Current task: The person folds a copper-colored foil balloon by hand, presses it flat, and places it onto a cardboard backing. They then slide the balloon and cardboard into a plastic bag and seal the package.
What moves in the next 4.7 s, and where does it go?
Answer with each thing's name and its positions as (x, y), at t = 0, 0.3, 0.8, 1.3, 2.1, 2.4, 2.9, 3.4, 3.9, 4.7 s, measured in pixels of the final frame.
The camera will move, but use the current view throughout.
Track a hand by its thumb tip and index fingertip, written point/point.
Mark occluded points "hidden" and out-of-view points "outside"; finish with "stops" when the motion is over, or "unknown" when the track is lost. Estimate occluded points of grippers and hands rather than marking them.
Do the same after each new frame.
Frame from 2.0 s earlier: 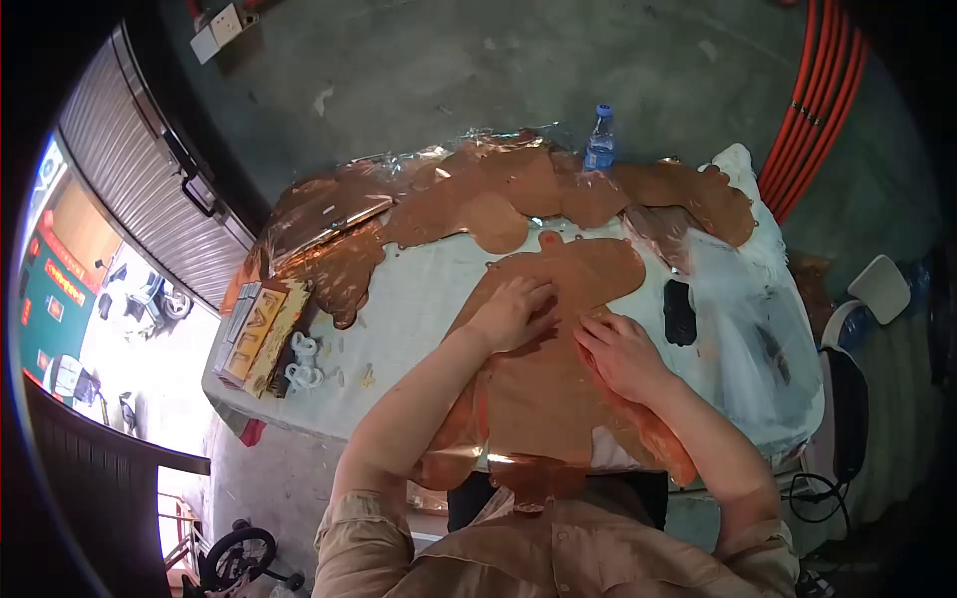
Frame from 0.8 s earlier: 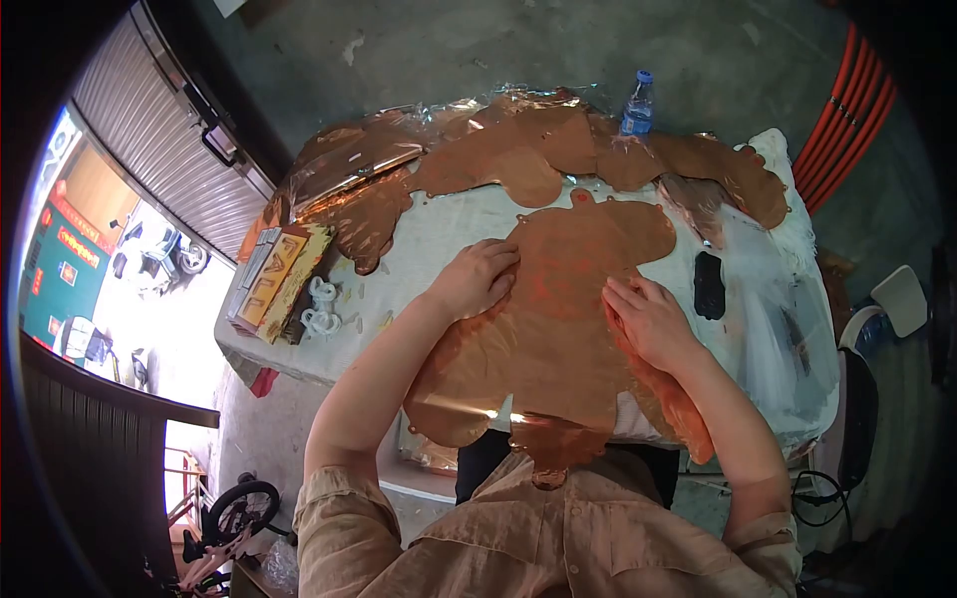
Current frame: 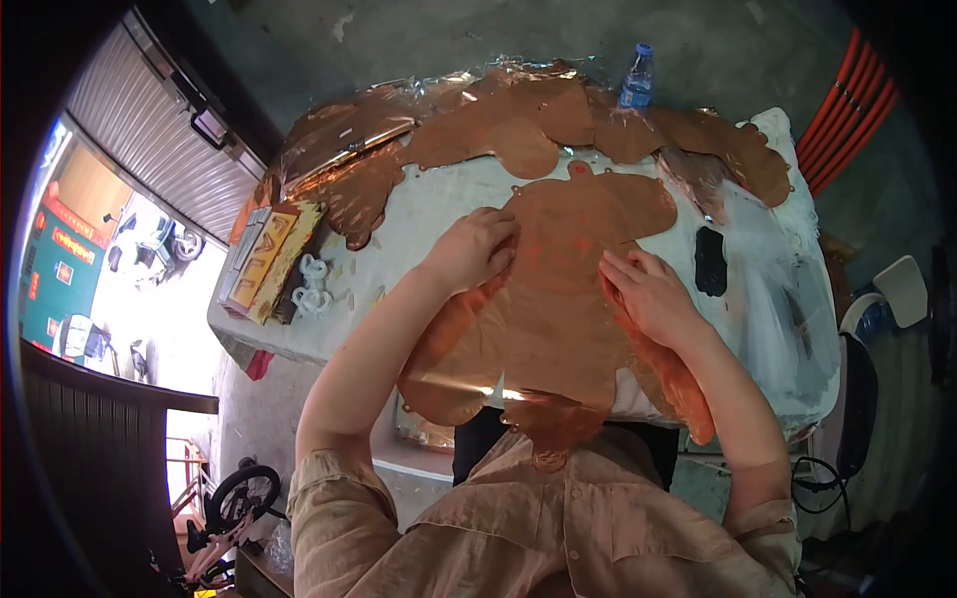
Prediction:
left hand: (511, 251)/(518, 228) (493, 401)/(477, 410) (520, 414)/(535, 413) (527, 416)/(536, 413) (527, 419)/(534, 410) (525, 418)/(534, 411) (517, 410)/(528, 413) (521, 414)/(532, 416) (494, 465)/(483, 464) (529, 240)/(533, 222)
right hand: (628, 294)/(607, 263) (626, 292)/(606, 265) (627, 293)/(606, 263) (629, 288)/(608, 264) (541, 286)/(543, 237) (541, 287)/(541, 239) (543, 286)/(540, 238) (544, 286)/(540, 239) (541, 290)/(541, 240) (550, 284)/(555, 234)

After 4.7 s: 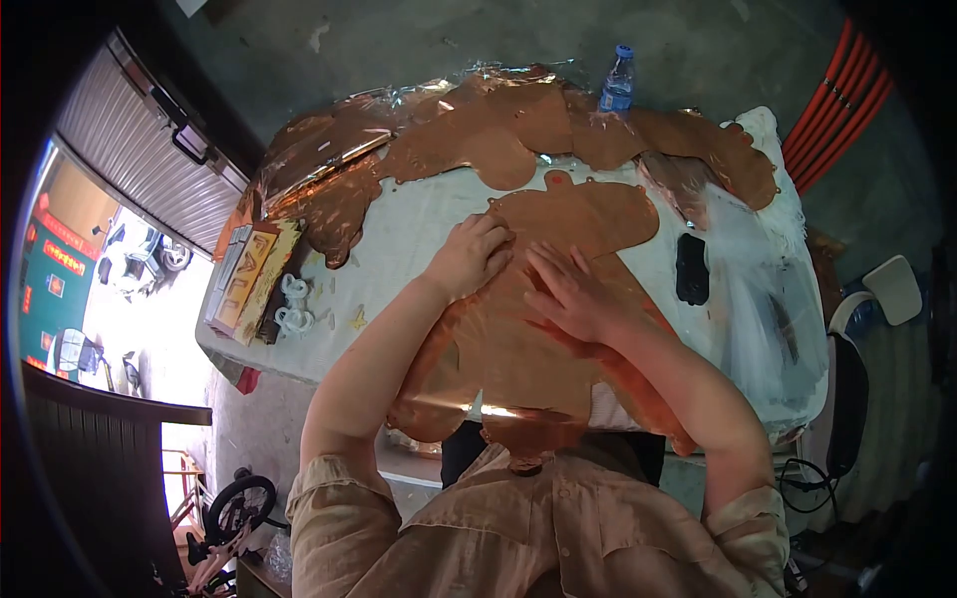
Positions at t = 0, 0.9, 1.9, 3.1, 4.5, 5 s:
copper foil balloon: (532, 311) (541, 310) (555, 310) (562, 313) (534, 320) (529, 322)
left hand: (506, 254)/(510, 236) (556, 255)/(561, 244) (570, 261)/(578, 241) (568, 260)/(576, 241) (562, 254)/(575, 237) (553, 264)/(557, 258)
right hand: (527, 299)/(532, 248) (549, 379)/(563, 314) (668, 350)/(687, 345) (690, 402)/(703, 393) (596, 268)/(603, 243) (544, 253)/(550, 207)

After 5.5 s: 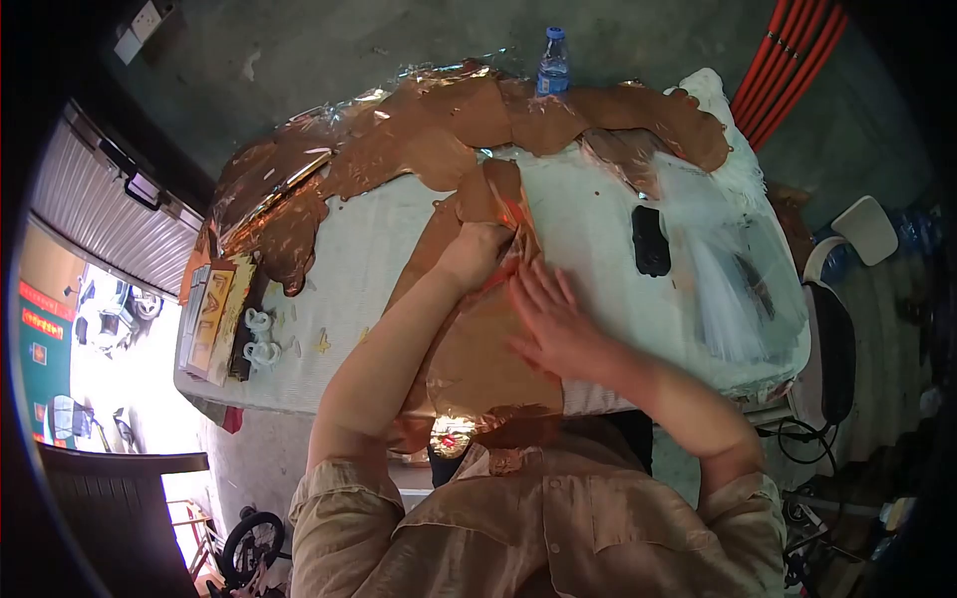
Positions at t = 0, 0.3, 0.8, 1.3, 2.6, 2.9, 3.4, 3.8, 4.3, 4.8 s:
left hand: (501, 257)/(508, 249) (499, 244)/(508, 237) (500, 248)/(506, 242) (505, 256)/(508, 246) (517, 210)/(521, 192) (513, 198)/(513, 182) (505, 218)/(509, 193) (532, 380)/(547, 358) (534, 403)/(551, 374) (386, 403)/(372, 394)
right hand: (515, 326)/(518, 270) (881, 347)/(901, 294) (552, 282)/(558, 228) (500, 284)/(525, 228) (495, 296)/(517, 234) stops

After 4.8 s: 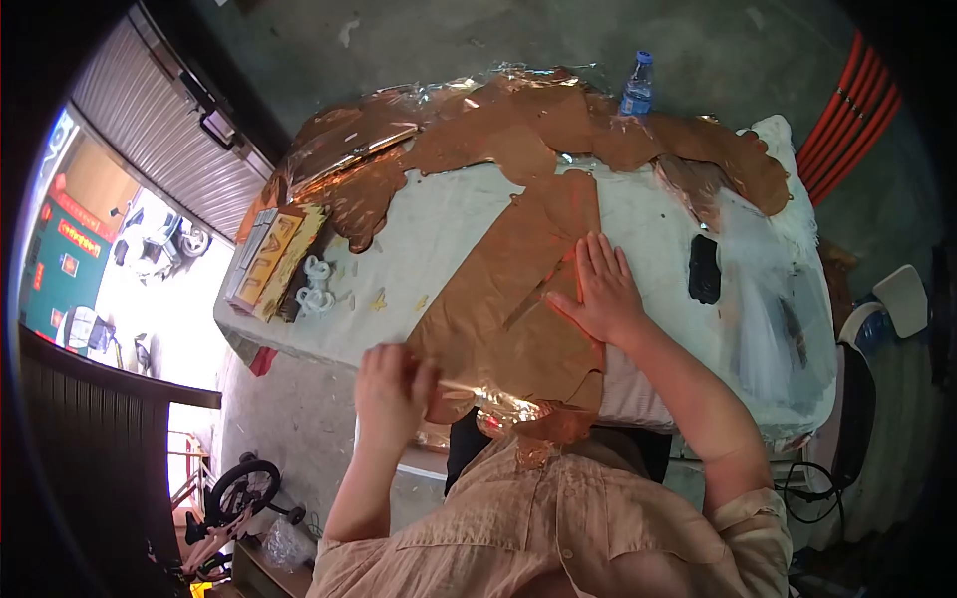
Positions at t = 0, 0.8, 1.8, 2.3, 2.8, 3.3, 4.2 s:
copper foil balloon: (526, 306) (546, 307) (552, 301) stops
left hand: (432, 369)/(421, 357) (473, 412)/(474, 406) (516, 368)/(531, 325) (520, 336)/(525, 281) (524, 350)/(533, 283) (518, 331)/(526, 275) (523, 340)/(533, 284)
right hand: (552, 296)/(585, 238) (551, 296)/(586, 239) (576, 288)/(584, 238) (577, 287)/(584, 240) (586, 282)/(584, 240) stops

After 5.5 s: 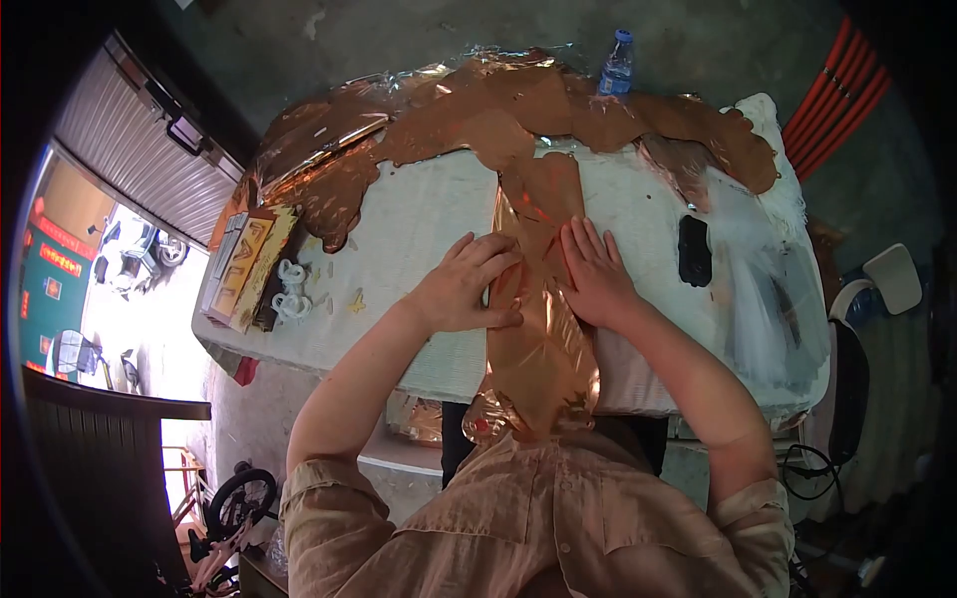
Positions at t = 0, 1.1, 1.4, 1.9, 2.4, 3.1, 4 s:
copper foil balloon: (538, 292) (537, 293) (539, 296) (539, 292) (537, 294) (540, 298) (543, 329)
left hand: (512, 320)/(520, 253) (514, 309)/(520, 249) (516, 303)/(515, 248) (509, 315)/(519, 252) (509, 318)/(519, 252) (485, 361)/(504, 334) (495, 382)/(516, 365)
right hand: (548, 283)/(568, 226) (552, 289)/(551, 277) (550, 291)/(541, 265) (555, 275)/(541, 265) (546, 327)/(531, 275) unknown

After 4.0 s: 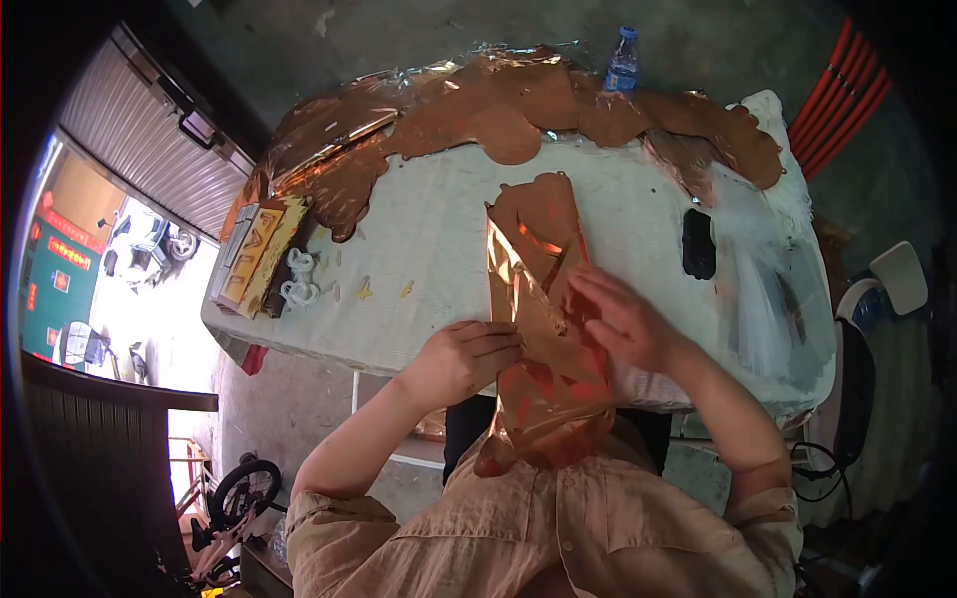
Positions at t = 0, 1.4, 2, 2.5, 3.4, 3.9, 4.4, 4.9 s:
copper foil balloon: (546, 317) (531, 253) (527, 255) (532, 257) (525, 249) stops
left hand: (497, 369)/(518, 352) (497, 277)/(498, 281) (475, 300)/(485, 276) (502, 310)/(484, 257) (501, 306)/(485, 256) (468, 292)/(483, 273) (491, 266)/(492, 237) (493, 265)/(473, 205)
right hand: (590, 335)/(570, 288) (557, 280)/(570, 288) (560, 281)/(571, 286) (564, 271)/(576, 270) (536, 313)/(534, 255) unknown

